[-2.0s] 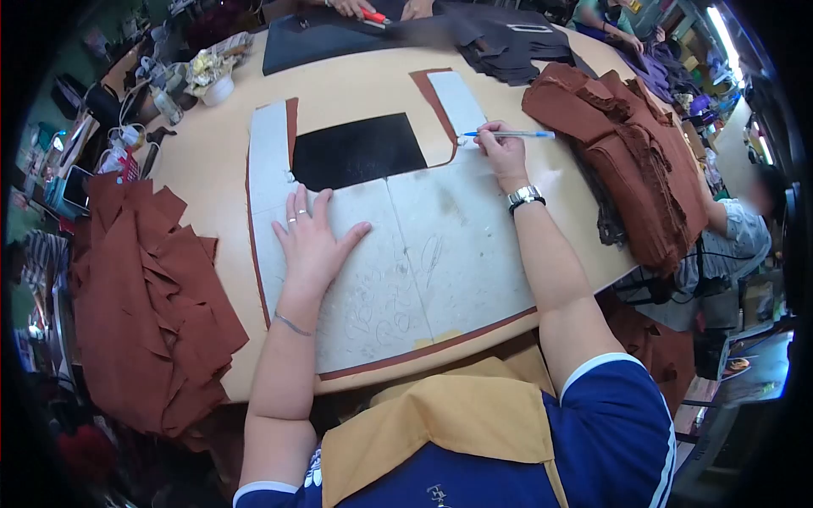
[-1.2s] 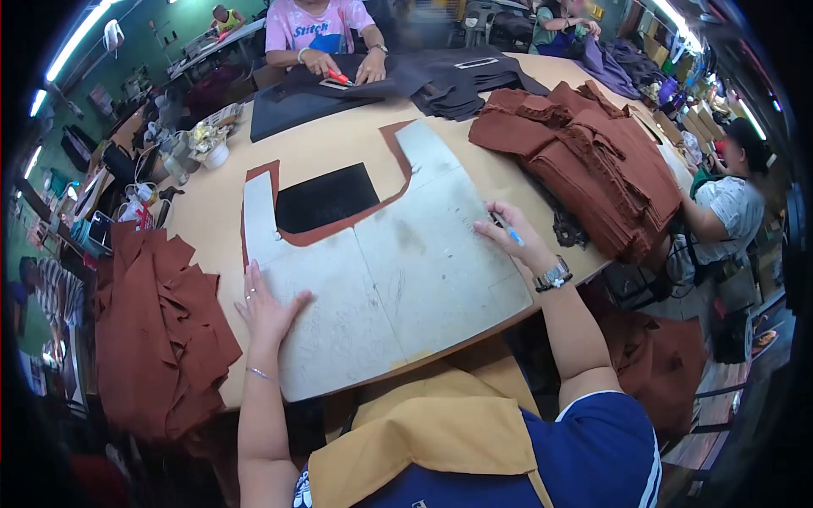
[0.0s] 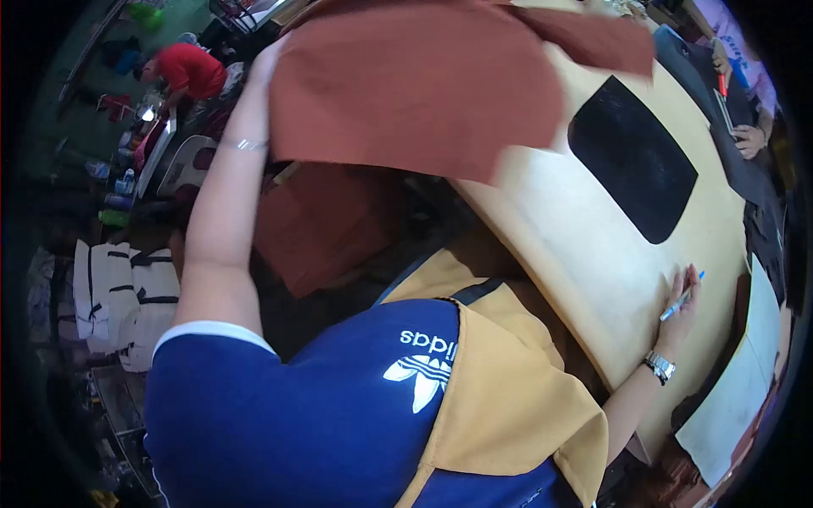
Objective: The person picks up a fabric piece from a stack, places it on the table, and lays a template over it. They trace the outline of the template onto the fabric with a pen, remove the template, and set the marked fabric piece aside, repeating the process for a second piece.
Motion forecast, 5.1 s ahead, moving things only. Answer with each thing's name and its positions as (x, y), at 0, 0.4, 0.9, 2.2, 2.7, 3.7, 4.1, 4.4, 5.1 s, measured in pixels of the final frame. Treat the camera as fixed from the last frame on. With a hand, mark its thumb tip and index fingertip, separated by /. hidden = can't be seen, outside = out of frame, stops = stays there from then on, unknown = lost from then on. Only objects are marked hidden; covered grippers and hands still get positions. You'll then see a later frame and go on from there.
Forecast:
blue ballpoint pen: (682, 297) (681, 298) (683, 297) (681, 297) (688, 309) (715, 319) (733, 326) (725, 325) hidden
rust-brown fabric piece: (413, 89) (316, 217) (331, 213) (338, 142) (338, 142) (338, 142) (338, 142) (338, 142) hidden
rust-brown fabric piece: hidden hidden hidden (384, 20) (432, 6) (654, 260) (705, 247) (717, 289) hidden
left hand: (290, 33)/(311, 26) (239, 222)/(245, 222) (336, 179)/(314, 176) (334, 70)/(326, 61) (554, 44)/(562, 35) (519, 56)/(497, 21) (661, 348)/(672, 318) (680, 332)/(688, 313) (660, 262)/(663, 257)
right hand: (679, 276)/(691, 267) (676, 278)/(688, 267) (677, 278)/(690, 269) (677, 279)/(691, 268) (697, 285)/(708, 272) (711, 315)/(716, 303) (726, 308)/(738, 303) (721, 318)/(727, 314) unknown

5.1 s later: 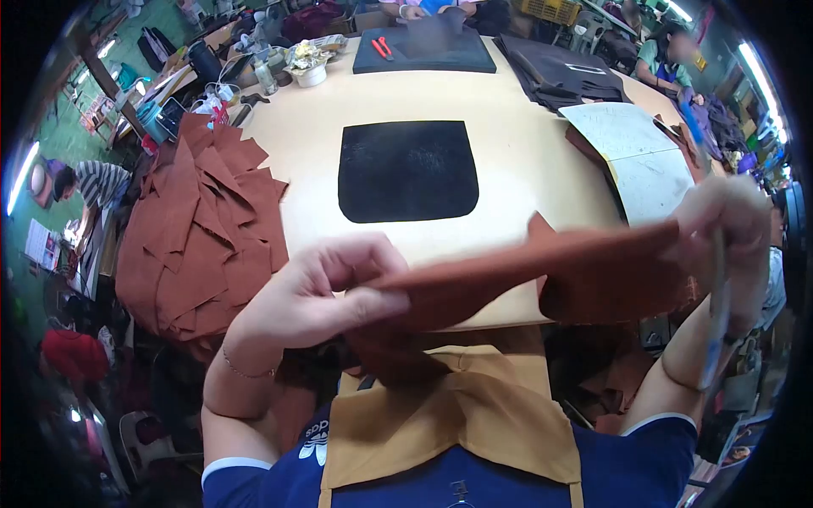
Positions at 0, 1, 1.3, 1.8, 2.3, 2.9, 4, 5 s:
blue ballpoint pen: (718, 279) (725, 238) (630, 135) (607, 22) (543, 229) (555, 248) (643, 247) (731, 119)
white bag-shaped template: (639, 159) (639, 159) (639, 159) (639, 159) (639, 159) (639, 159) (639, 159) (643, 83)
rust-brown fabric piece: (521, 273) (514, 284) (466, 223) (506, 15) (437, 172) (434, 211) stops
left hand: (396, 299)/(403, 286) (349, 326)/(358, 302) (322, 157)/(309, 159) outside (354, 227)/(358, 221) (377, 264)/(363, 245) (445, 244)/(434, 198) (414, 279)/(399, 223)
right hand: (655, 249)/(670, 233) (664, 276)/(693, 244) (589, 142)/(595, 127) (610, 4)/outside (534, 221)/(532, 215) (534, 244)/(539, 229) (644, 219)/(659, 214) (701, 85)/(704, 77)

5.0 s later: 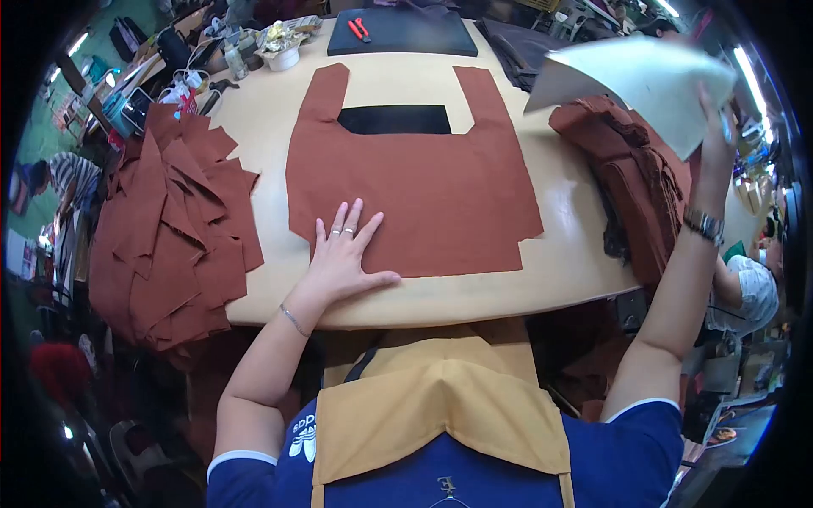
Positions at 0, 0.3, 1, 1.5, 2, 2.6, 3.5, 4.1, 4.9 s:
blue ballpoint pen: (728, 124) (696, 54) (629, 140) (594, 177) (545, 210) (540, 202) (555, 206) (552, 209) (514, 159)
white bag-shaped template: (642, 79) (474, 64) (369, 83) (420, 163) (415, 199) (415, 194) (416, 199) stops
left hand: (396, 274)/(378, 214) (338, 156)/(353, 146) (275, 195)/(312, 183) (292, 196)/(280, 177) (303, 220)/(287, 204) (303, 222)/(284, 202) (295, 217)/(286, 203) (292, 216)/(285, 201) (403, 165)/(397, 133)
right hand: (701, 88)/(703, 80) (624, 4)/outside outside (560, 152)/(562, 115) (520, 210)/(534, 187) (520, 209)/(534, 190) (531, 205)/(539, 190) (530, 207)/(538, 194) (493, 145)/(487, 142)

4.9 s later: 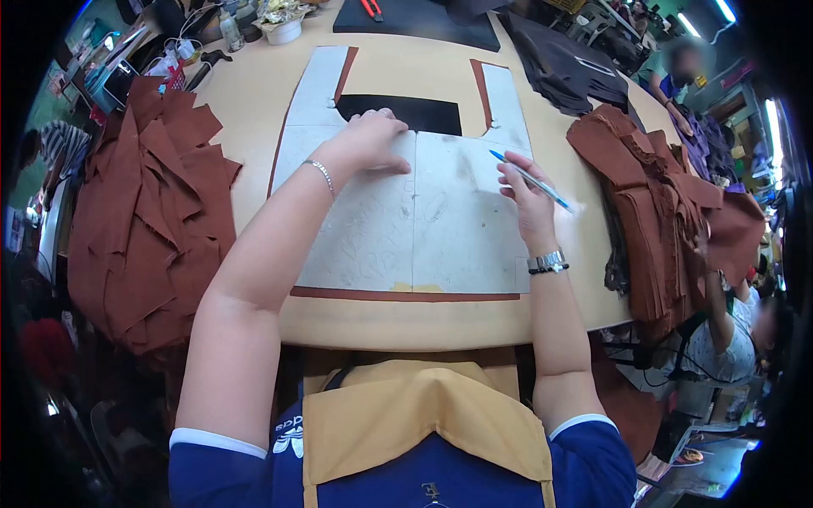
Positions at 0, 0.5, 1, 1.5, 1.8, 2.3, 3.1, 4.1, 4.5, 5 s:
blue ballpoint pen: (531, 180) (457, 129) (457, 130) (404, 95) (369, 92) (379, 91) (531, 131) (577, 239) (639, 271) (686, 269)
white bag-shaped template: (414, 210) (414, 216) (419, 216) (409, 214) (394, 229) (401, 223) hidden (416, 235) (475, 217) (634, 198)
rust-brown fabric piece: (406, 296) (406, 296) (406, 296) (406, 296) (406, 296) (406, 296) (406, 296) (406, 296) (305, 125) (413, 220)
left hand: (405, 169)/(401, 130) (401, 171)/(395, 135) (387, 175)/(373, 147) (389, 180)/(351, 131) (389, 180)/(346, 125) (388, 179)/(352, 129) unknown
right hand: (510, 162)/(503, 156) (429, 131)/(434, 132) (429, 131)/(433, 132) (377, 99)/(377, 100) (343, 103)/(348, 102) (353, 99)/(357, 100) (505, 127)/(506, 130) (561, 219)/(558, 213) (615, 232)/(615, 222) (687, 246)/(707, 245)

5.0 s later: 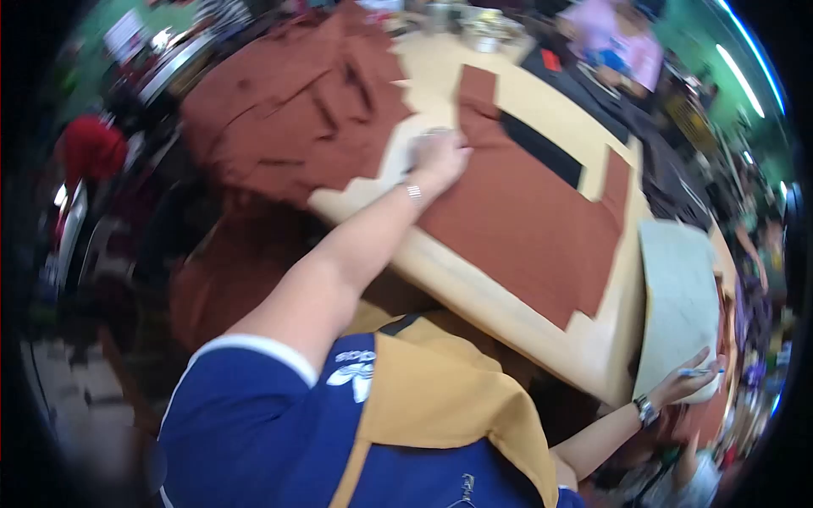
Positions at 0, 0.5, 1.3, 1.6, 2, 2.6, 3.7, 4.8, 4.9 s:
blue ballpoint pen: (699, 372) (585, 276) (586, 276) (587, 276) (587, 277) (583, 276) (552, 280) (705, 212) (694, 222)
rust-brown fabric piece: (527, 222) (270, 152) (233, 292) (229, 285) (253, 271) stops
rust-brown fabric piece: hidden hidden hidden hidden hidden (269, 106) (488, 209) (564, 187) (596, 129)
left hand: (469, 152)/(460, 150) (148, 149)/(162, 145) (225, 279)/(208, 269) (259, 264)/(244, 257) (241, 241)/(213, 224) (207, 212)/(200, 198) (519, 273)/(537, 247) (490, 61)/(484, 65) (513, 13)/(524, 18)
right hand: (706, 350)/(722, 358) (572, 261)/(580, 249) (575, 262)/(583, 251) (575, 262)/(584, 251) (575, 262)/(585, 251) (576, 264)/(584, 252) (535, 281)/(555, 253) (687, 172)/(684, 169) (711, 143)/(707, 136)

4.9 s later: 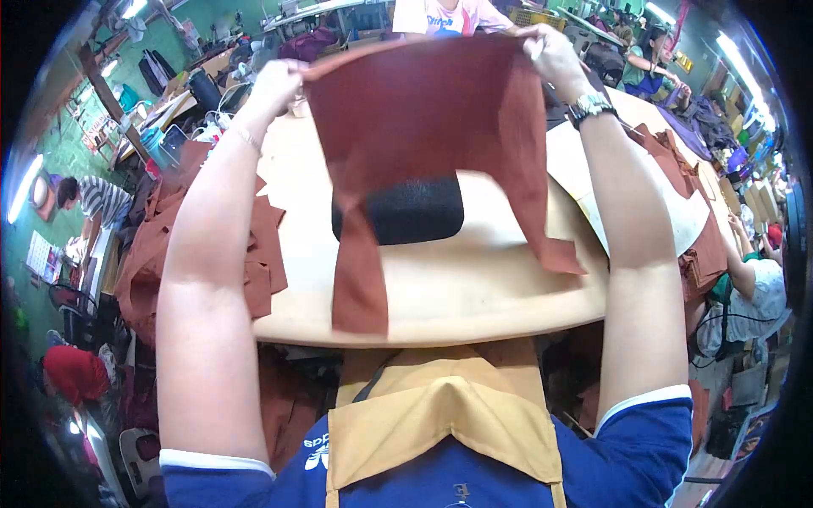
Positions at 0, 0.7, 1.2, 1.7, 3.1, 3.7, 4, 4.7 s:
blue ballpoint pen: (561, 117) (541, 213) (539, 299) (553, 292) hidden hidden (644, 83) (550, 256)
white bag-shaped template: (616, 184) (616, 184) (616, 184) (616, 184) (622, 188) (544, 77) (476, 131) (425, 255)
rust-brown fabric piece: (426, 114) (426, 177) (421, 249) (403, 261) (425, 258) stops
left hand: (297, 77)/(309, 73) (346, 226)/(351, 219) (322, 310)/(336, 295) (229, 504)/(396, 488) (406, 321)/(396, 265) (326, 220)/(355, 215) (326, 196)/(367, 193) (322, 258)/(307, 237)
right hand: (526, 38)/(519, 35) (527, 210)/(525, 201) (526, 294)/(525, 290) (530, 290)/(537, 274) (665, 252)/(667, 249) (625, 7)/(605, 8) (575, 59)/(550, 57) (523, 257)/(537, 235)

